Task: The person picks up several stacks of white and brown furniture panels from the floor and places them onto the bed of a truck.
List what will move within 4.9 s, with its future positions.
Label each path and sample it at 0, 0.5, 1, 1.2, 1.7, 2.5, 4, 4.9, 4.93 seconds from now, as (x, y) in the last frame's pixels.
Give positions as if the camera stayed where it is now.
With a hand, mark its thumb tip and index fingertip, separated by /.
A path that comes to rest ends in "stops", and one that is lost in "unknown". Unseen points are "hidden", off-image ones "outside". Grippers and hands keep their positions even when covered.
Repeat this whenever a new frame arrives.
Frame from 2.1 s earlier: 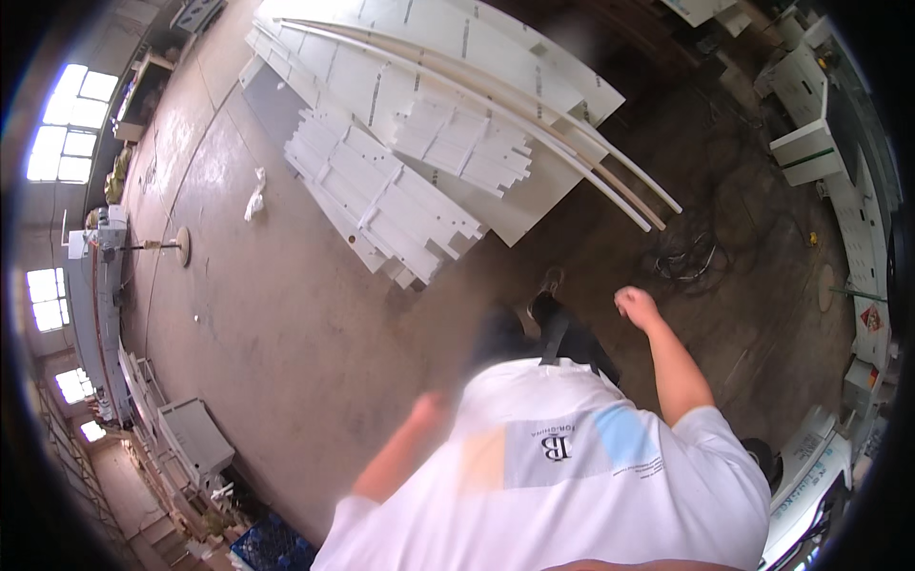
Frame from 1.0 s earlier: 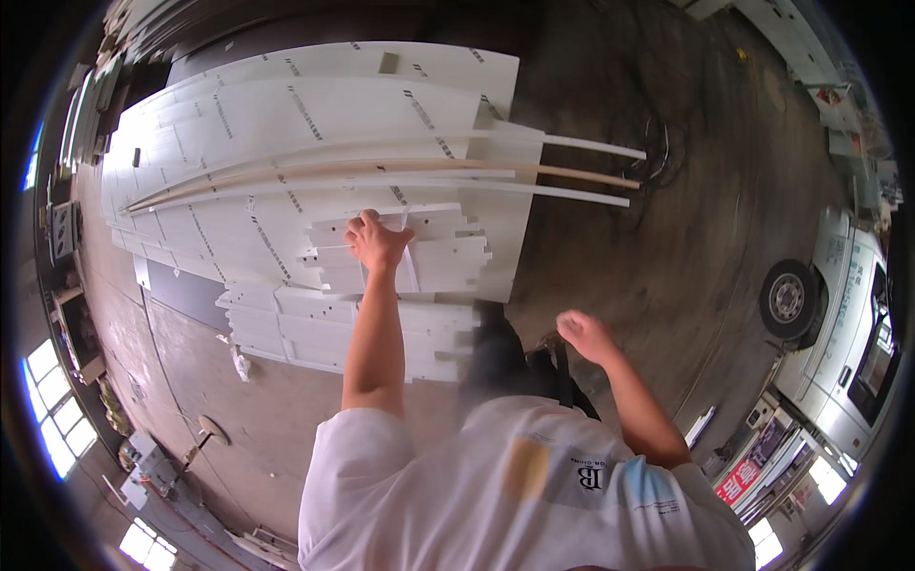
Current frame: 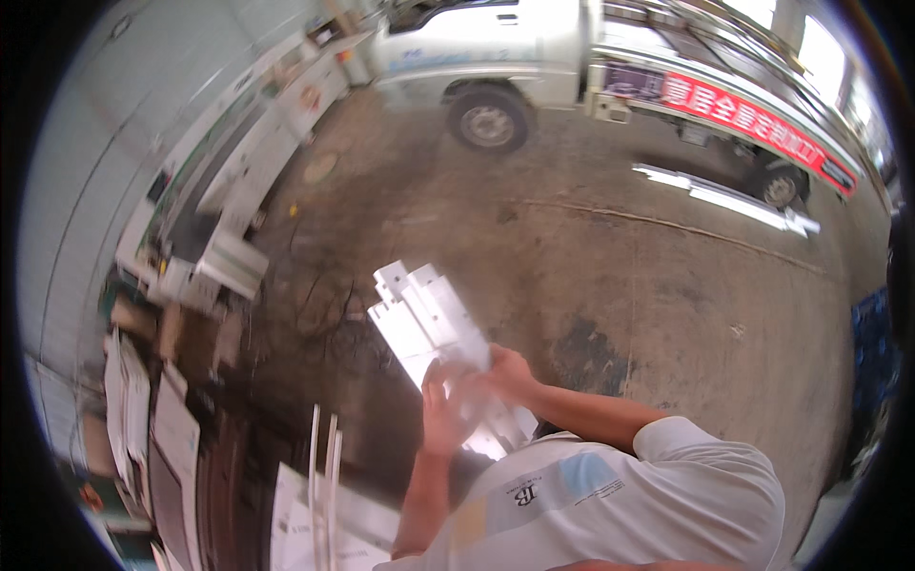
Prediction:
short strapped bundle of white panels: (450, 357) (653, 175) (699, 121) (698, 101) (675, 47) (626, 20) (617, 24) hidden hidden
left hand: (478, 401)/(474, 377) (525, 320)/(517, 302) (561, 198)/(559, 192) (566, 177)/(567, 171) (571, 160)/(566, 162) (571, 125)/(567, 131) (606, 141)/(603, 146) (616, 223)/(613, 233) (615, 226)/(613, 236)
right hand: (468, 378)/(480, 361) (675, 203)/(673, 198) (722, 137)/(716, 137) (717, 113)/(712, 116) (690, 51)/(687, 52) (629, 25)/(626, 29) (632, 35)/(632, 32) (566, 121)/(569, 124) (563, 126)/(565, 129)

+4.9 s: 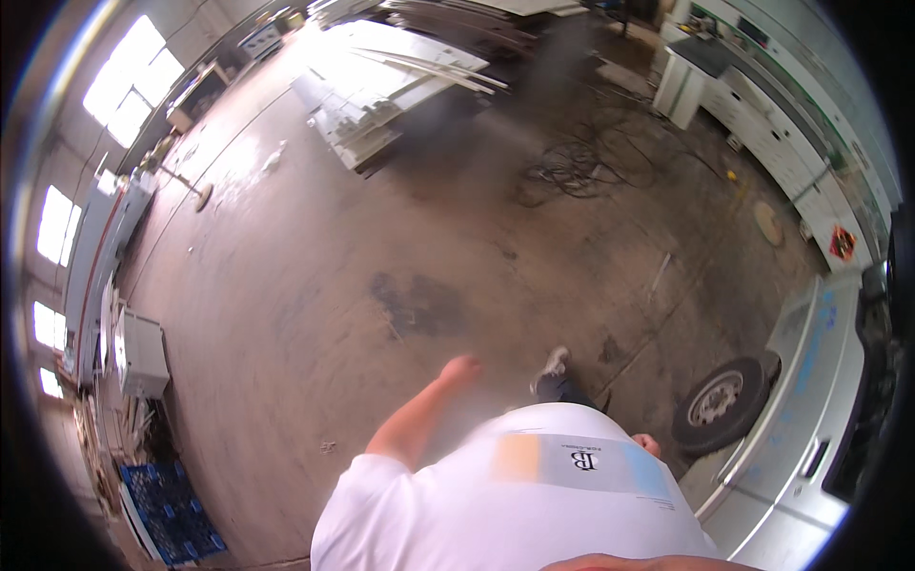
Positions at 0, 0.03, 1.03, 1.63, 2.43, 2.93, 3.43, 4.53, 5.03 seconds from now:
long strapped bundle of white panels: (343, 103) (343, 103) (343, 103) (343, 103) (342, 99) (341, 94) (327, 116) (343, 342) (409, 505)
left hand: (480, 371)/(477, 366) (477, 366)/(475, 362) (398, 282)/(400, 287) (327, 179)/(328, 183) (330, 107)/(330, 108) (328, 100)/(324, 103) (315, 107)/(312, 106) (396, 288)/(397, 293) (465, 447)/(465, 450)
right hand: (636, 437)/(632, 441) (634, 430)/(631, 434) (490, 182)/(492, 187) (416, 148)/(417, 151) (350, 114)/(353, 122) (344, 110)/(343, 115) (323, 133)/(319, 140) (310, 348)/(318, 343) (366, 491)/(372, 483)

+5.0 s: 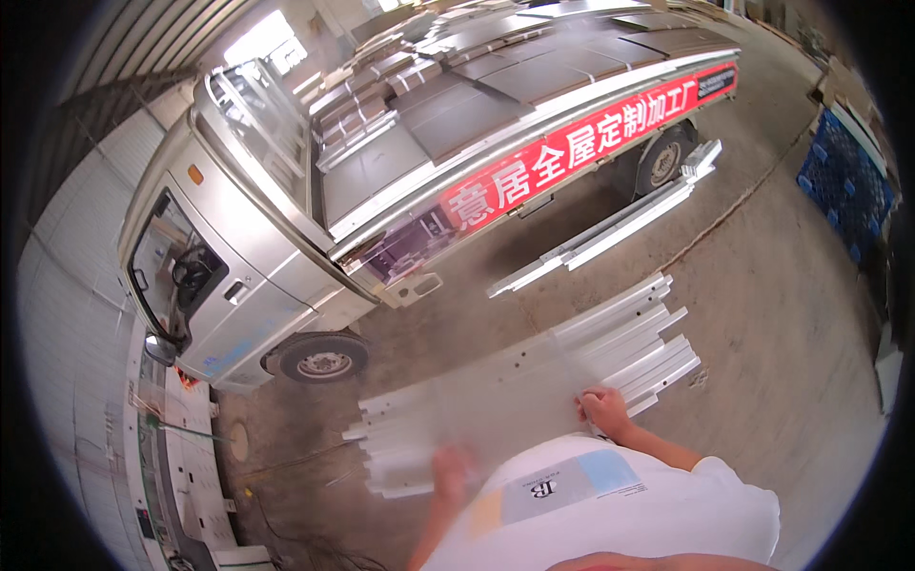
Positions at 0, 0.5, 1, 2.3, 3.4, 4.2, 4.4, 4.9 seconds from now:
long strapped bundle of white panels: (522, 400) (459, 215) (429, 143) (437, 151) (422, 176) (411, 165) (411, 165) hidden
left hand: (461, 449)/(465, 445) (416, 263)/(423, 257) (379, 169)/(387, 166) (365, 169)/(375, 174) (374, 176)/(371, 182) (441, 253)/(437, 253) (520, 356)/(518, 356) (655, 454)/(656, 455)
right hand: (588, 400)/(582, 408) (537, 200)/(529, 216) (467, 117)/(467, 127) (543, 115)/(537, 99) (520, 105)/(525, 102) (477, 121)/(473, 119) (455, 213)/(455, 216) (497, 381)/(503, 375)

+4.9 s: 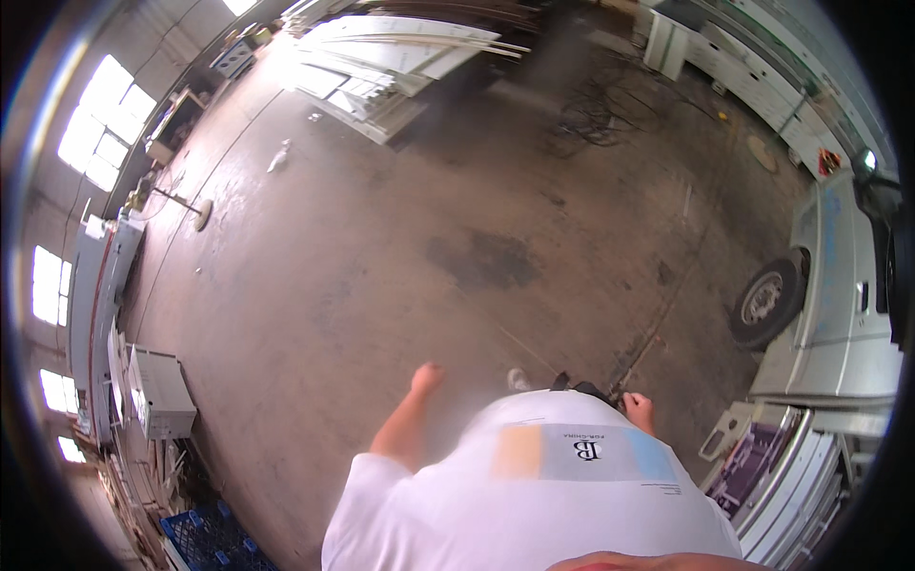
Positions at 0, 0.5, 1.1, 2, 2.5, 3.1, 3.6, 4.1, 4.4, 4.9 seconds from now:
medium strapped bundle of white panels: (365, 97) (365, 97) (365, 97) (365, 97) (370, 94) (355, 96) (362, 153) (418, 245) (484, 303) (657, 418)
left hand: (437, 372)/(436, 370) (419, 339)/(419, 338) (352, 257)/(353, 262) (337, 102)/(340, 106) (362, 94)/(365, 97) (338, 90)/(341, 94) (352, 135)/(354, 137) (419, 211)/(420, 219) (495, 272)/(496, 280) (650, 374)/(643, 380)
right hand: (625, 395)/(621, 402) (563, 299)/(564, 308) (438, 139)/(439, 143) (376, 103)/(378, 107) (374, 94)/(375, 102) (355, 103)/(356, 110) (353, 170)/(350, 175) (396, 265)/(397, 267) (445, 312)/(448, 309) (604, 431)/(597, 427)

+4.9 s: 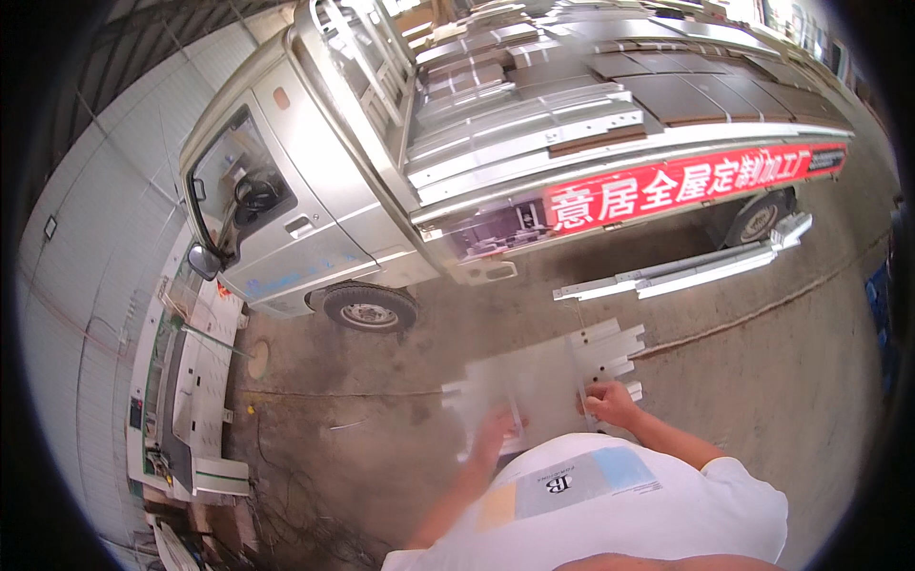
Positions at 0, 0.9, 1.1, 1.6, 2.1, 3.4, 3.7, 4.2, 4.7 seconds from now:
medium strapped bundle of white panels: (543, 388) (483, 90) (468, 90) (465, 118) stops
left hand: (517, 421)/(524, 417) (455, 100)/(463, 102) (444, 92)/(451, 95) (438, 115)/(442, 117) (503, 357)/(503, 356) outside/(575, 570) outside outside outside
right hand: (587, 404)/(588, 409) (516, 86)/(512, 92) (492, 77)/(493, 87) (485, 107)/(487, 114) (450, 182)/(448, 182) outside outside outside outside

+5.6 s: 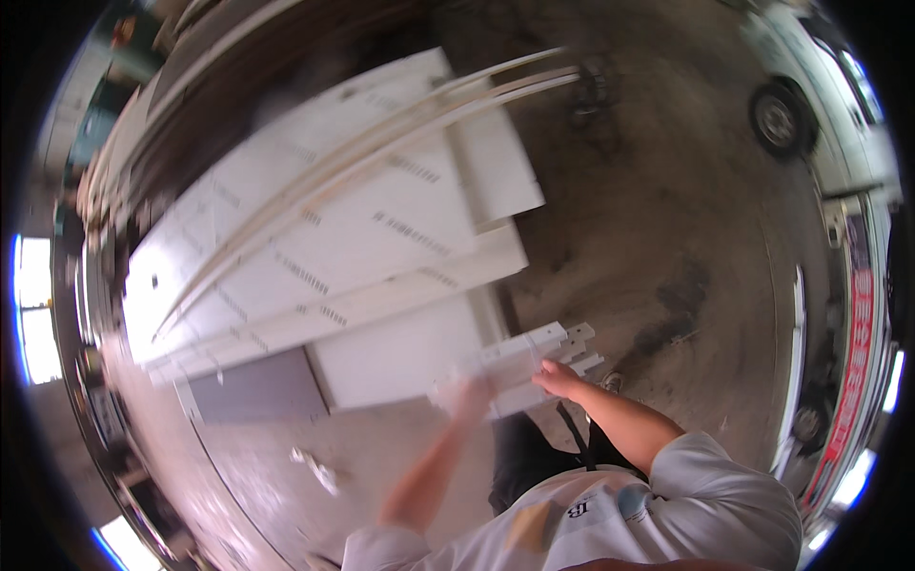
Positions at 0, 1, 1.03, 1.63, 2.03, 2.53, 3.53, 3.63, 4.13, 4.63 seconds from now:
narrow strapped bundle of white panels: (515, 371) (813, 314) (818, 311) (860, 277) (888, 255) hidden (884, 212) stops
left hand: (491, 389)/(487, 382) (803, 307)/(800, 301) (810, 302)/(806, 299) (854, 260)/(849, 261) (880, 241)/(880, 245) unknown
right hand: (532, 379)/(540, 379) (809, 332)/(799, 340) (813, 330)/(804, 338) (858, 289)/(853, 291) (886, 270)/(882, 273) unknown

